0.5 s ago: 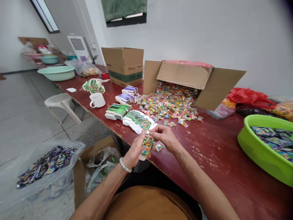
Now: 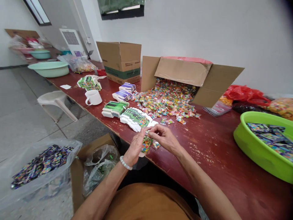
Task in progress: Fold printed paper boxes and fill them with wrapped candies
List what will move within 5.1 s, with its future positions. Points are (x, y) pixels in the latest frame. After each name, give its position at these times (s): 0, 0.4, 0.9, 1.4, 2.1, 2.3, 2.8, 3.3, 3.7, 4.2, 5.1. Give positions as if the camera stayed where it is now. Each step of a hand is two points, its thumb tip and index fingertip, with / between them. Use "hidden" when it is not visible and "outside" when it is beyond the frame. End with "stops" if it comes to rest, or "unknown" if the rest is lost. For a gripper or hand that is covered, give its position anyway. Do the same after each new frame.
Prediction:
green printed paper box: (146, 144) (146, 144) (148, 138) (144, 141) (143, 140) (142, 136) (135, 149) (140, 152) (144, 152) (143, 153) (140, 157)
right hand: (149, 134)/(150, 137) (151, 136)/(149, 138) (150, 137)/(150, 128) (146, 142)/(141, 142) (145, 140)/(142, 141) (148, 137)/(145, 130) (159, 145)/(160, 144) (159, 140)/(159, 145) (152, 146)/(152, 148) (147, 144)/(148, 142) (144, 153)/(150, 145)

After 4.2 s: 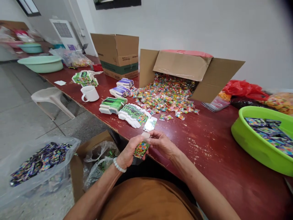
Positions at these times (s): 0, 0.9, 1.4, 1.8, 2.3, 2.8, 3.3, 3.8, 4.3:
left hand: (144, 135)/(150, 142) (135, 135)/(144, 139) (139, 136)/(147, 137) (138, 134)/(148, 136) (142, 137)/(150, 136) (139, 134)/(149, 137) (141, 138)/(146, 136) (141, 150)/(145, 135) (143, 155)/(147, 138)
right hand: (146, 140)/(146, 138) (142, 149)/(148, 140) (146, 144)/(148, 139) (147, 145)/(146, 143) (145, 144)/(139, 141) (146, 143)/(141, 143) (144, 146)/(135, 136) (144, 153)/(149, 135) (146, 153)/(146, 147)

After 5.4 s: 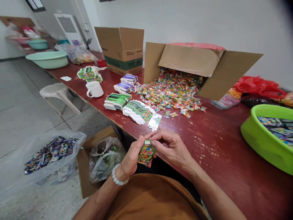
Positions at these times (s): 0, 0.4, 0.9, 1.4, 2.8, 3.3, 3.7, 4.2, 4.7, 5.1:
green printed paper box: (146, 153) (145, 150) (143, 148) (144, 148) (143, 146) (143, 146) (141, 145) (144, 149) (143, 148) (143, 147)
left hand: (143, 136)/(156, 132) (143, 133)/(154, 132) (139, 131)/(151, 129) (144, 136)/(153, 131) (139, 128)/(152, 129) (140, 129)/(151, 129) (140, 133)/(148, 129) (143, 146)/(150, 135) (143, 140)/(151, 133) (141, 133)/(149, 133)
right hand: (151, 142)/(148, 145) (148, 139)/(148, 136) (152, 141)/(150, 140) (151, 142)/(150, 136) (143, 152)/(145, 134) (142, 157)/(140, 134) (143, 154)/(149, 128) (150, 143)/(148, 142) (151, 145)/(149, 140) (145, 153)/(146, 137)

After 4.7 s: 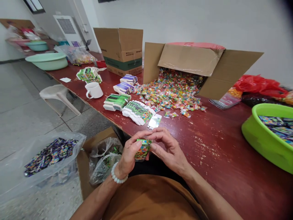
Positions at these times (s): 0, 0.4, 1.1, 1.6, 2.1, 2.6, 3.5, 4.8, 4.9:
green printed paper box: (142, 150) (143, 149) (143, 147) (141, 145) (140, 145) (132, 145) (135, 154) hidden hidden
left hand: (142, 142)/(151, 135) (141, 135)/(148, 134) (139, 131)/(148, 130) (139, 129)/(144, 126) (138, 131)/(142, 131) (127, 132)/(136, 129) (134, 143)/(137, 141) (154, 133)/(151, 122) (153, 133)/(151, 121)
right hand: (151, 146)/(148, 142) (145, 155)/(145, 139) (144, 156)/(141, 136) (145, 155)/(137, 131) (142, 154)/(136, 133) (138, 161)/(145, 125) (137, 161)/(132, 143) (152, 124)/(158, 117) (153, 122)/(158, 117)

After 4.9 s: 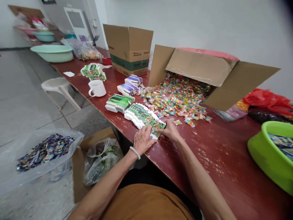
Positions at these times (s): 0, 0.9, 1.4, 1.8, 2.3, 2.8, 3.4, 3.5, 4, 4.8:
green printed paper box: (157, 128) (153, 147) (154, 149) (155, 153) (156, 156) (156, 151) (155, 145) (154, 145) (157, 148) (164, 141)
left hand: (155, 140)/(154, 127) (154, 133)/(164, 148) (153, 134)/(162, 153) (159, 134)/(168, 155) (164, 142)/(168, 158) (169, 137)/(169, 151) (166, 139)/(165, 145) (167, 143)/(166, 146) (170, 158)/(165, 151) (168, 145)/(162, 139)
right hand: (156, 128)/(162, 123) (159, 138)/(159, 131) (158, 143)/(159, 138) (160, 142)/(164, 144) (163, 152)/(157, 137) (163, 147)/(156, 129) (163, 135)/(160, 131) (162, 136)/(159, 133) (164, 149)/(163, 145) (166, 148)/(164, 143)

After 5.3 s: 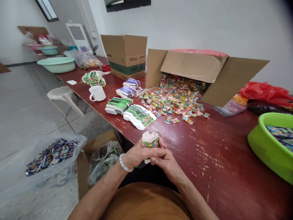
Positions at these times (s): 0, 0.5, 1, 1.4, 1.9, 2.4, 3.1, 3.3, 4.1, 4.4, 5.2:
green printed paper box: (151, 142) (149, 144) (152, 147) (152, 149) (151, 148) (158, 151) (156, 151) (153, 150) (146, 144) (146, 140) (146, 153)
left hand: (166, 153)/(163, 147) (163, 159)/(160, 146) (168, 164)/(162, 153) (169, 167)/(164, 159) (168, 164)/(162, 154) (156, 144)/(155, 141) (158, 147)/(155, 145) (157, 150)/(157, 149) (151, 136)/(151, 137) (141, 129)/(148, 129) (151, 156)/(156, 154)
right hand: (151, 157)/(153, 160) (167, 144)/(167, 138) (159, 147)/(157, 139) (158, 150)/(159, 135) (157, 151)/(156, 139) (162, 149)/(161, 140) (161, 152)/(161, 150) (156, 152)/(160, 144) (156, 139)/(155, 134) (150, 143)/(152, 136) (148, 143)/(152, 125)

